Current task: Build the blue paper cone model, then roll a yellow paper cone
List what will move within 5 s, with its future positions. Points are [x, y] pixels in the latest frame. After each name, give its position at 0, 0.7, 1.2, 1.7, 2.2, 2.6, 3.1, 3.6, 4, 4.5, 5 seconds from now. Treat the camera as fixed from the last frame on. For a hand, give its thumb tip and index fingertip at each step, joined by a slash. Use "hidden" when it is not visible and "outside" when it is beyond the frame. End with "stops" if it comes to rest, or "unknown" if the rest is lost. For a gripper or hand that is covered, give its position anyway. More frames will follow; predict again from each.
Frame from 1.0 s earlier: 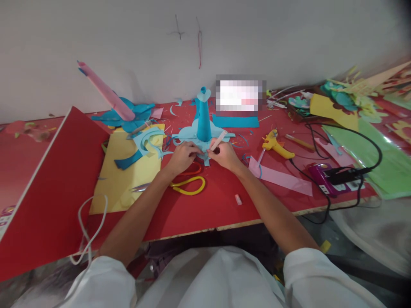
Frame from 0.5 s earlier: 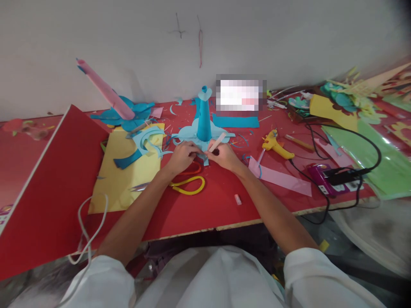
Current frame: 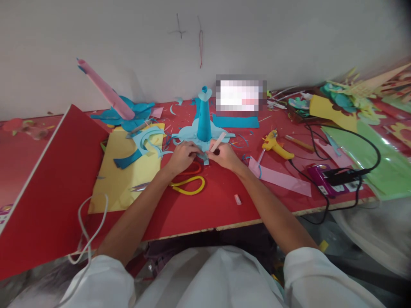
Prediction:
white marker pen: [218, 142] [218, 141] [218, 141] [218, 141] [218, 142] [231, 143] [217, 147] [219, 146] [219, 148] [217, 148] [229, 140]
left hand: [193, 153]/[203, 154] [193, 153]/[203, 154] [193, 153]/[203, 155] [194, 153]/[203, 155] [193, 153]/[203, 155] [188, 146]/[194, 143] [196, 152]/[203, 147] [194, 150]/[200, 144] [201, 150]/[206, 147] [199, 150]/[203, 144] [207, 159]/[205, 159]
right hand: [206, 153]/[212, 154] [203, 149]/[211, 152] [205, 151]/[210, 153] [205, 151]/[211, 152] [206, 151]/[210, 152] [227, 132]/[221, 133] [205, 144]/[208, 136] [210, 142]/[212, 138] [209, 145]/[211, 139] [208, 144]/[211, 141] [221, 131]/[220, 131]

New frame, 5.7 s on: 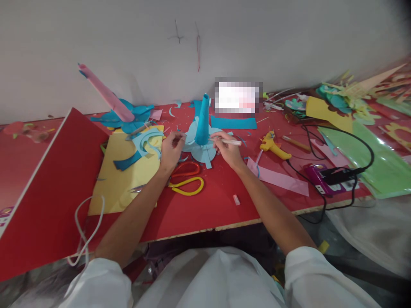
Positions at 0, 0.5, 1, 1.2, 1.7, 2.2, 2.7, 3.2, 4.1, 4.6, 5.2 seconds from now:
white marker pen: [230, 142] [223, 141] [221, 141] [222, 140] [222, 141] [223, 140] [222, 140] [222, 140] [225, 140] [222, 139] [221, 140]
left hand: [186, 136]/[184, 137] [193, 153]/[202, 150] [193, 154]/[202, 150] [193, 153]/[202, 150] [192, 154]/[201, 150] [193, 155]/[203, 153] [193, 156]/[202, 153] [193, 155]/[202, 152] [194, 158]/[203, 158] stops
right hand: [215, 136]/[211, 138] [209, 144]/[212, 146] [206, 147]/[210, 148] [208, 145]/[212, 147] [208, 146]/[213, 148] [208, 146]/[213, 149] [209, 146]/[213, 150] [208, 146]/[213, 150] [209, 145]/[215, 149] [210, 145]/[213, 149] [208, 148]/[212, 152]

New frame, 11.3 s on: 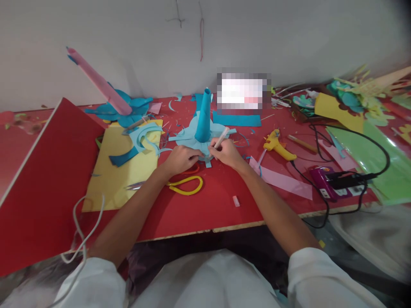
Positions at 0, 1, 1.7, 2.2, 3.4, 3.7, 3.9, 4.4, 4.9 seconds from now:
white marker pen: [221, 139] [219, 147] [215, 149] [217, 145] [222, 140] [224, 139] [223, 139] [223, 140] [226, 136]
left hand: [194, 156]/[204, 157] [188, 148]/[195, 141] [191, 147]/[198, 140] [199, 146]/[202, 140] [192, 151]/[202, 150] stops
right hand: [208, 148]/[213, 153] [207, 141]/[208, 138] [205, 146]/[207, 139] [208, 141]/[210, 136] [209, 145]/[211, 146] [209, 144]/[212, 145] [210, 144]/[211, 145] [209, 144]/[211, 145] [211, 142]/[215, 146]

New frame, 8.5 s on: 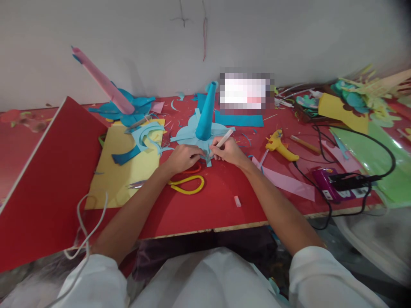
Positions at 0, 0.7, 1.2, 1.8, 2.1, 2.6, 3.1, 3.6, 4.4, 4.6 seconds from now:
white marker pen: [224, 139] [225, 139] [238, 136] [228, 139] [224, 138] [220, 140] [220, 140] [239, 134] [258, 128] [249, 132]
left hand: [196, 155]/[205, 158] [196, 155]/[206, 157] [193, 143]/[197, 134] [199, 147]/[207, 142] [195, 142]/[200, 137] [199, 144]/[206, 139] [199, 146]/[206, 139] [193, 149]/[203, 148] stops
right hand: [207, 147]/[213, 152] [208, 146]/[214, 152] [228, 127]/[221, 127] [220, 131]/[218, 124] [215, 132]/[215, 132] [209, 136]/[211, 126] [209, 138]/[209, 129] [225, 128]/[216, 130] [243, 121]/[237, 124] [235, 124]/[230, 118]

